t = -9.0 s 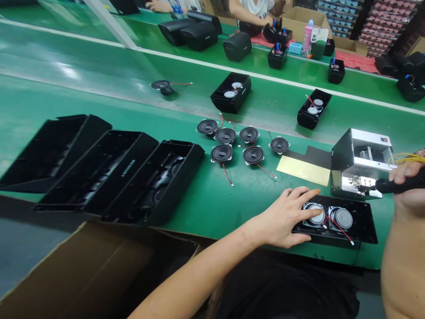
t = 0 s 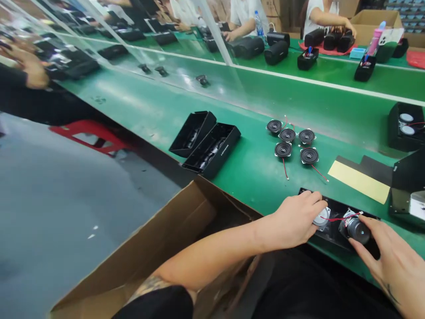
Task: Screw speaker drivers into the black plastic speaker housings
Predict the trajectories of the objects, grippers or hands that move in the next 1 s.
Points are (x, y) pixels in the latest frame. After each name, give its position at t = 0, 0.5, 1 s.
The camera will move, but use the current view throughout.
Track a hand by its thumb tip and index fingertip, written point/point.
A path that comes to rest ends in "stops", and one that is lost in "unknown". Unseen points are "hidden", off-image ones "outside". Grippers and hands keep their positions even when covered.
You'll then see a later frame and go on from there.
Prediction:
left hand: (317, 225)/(325, 210) (315, 228)/(321, 215) (315, 228)/(321, 219)
right hand: (358, 239)/(361, 220) (349, 232)/(350, 217) (350, 235)/(348, 218)

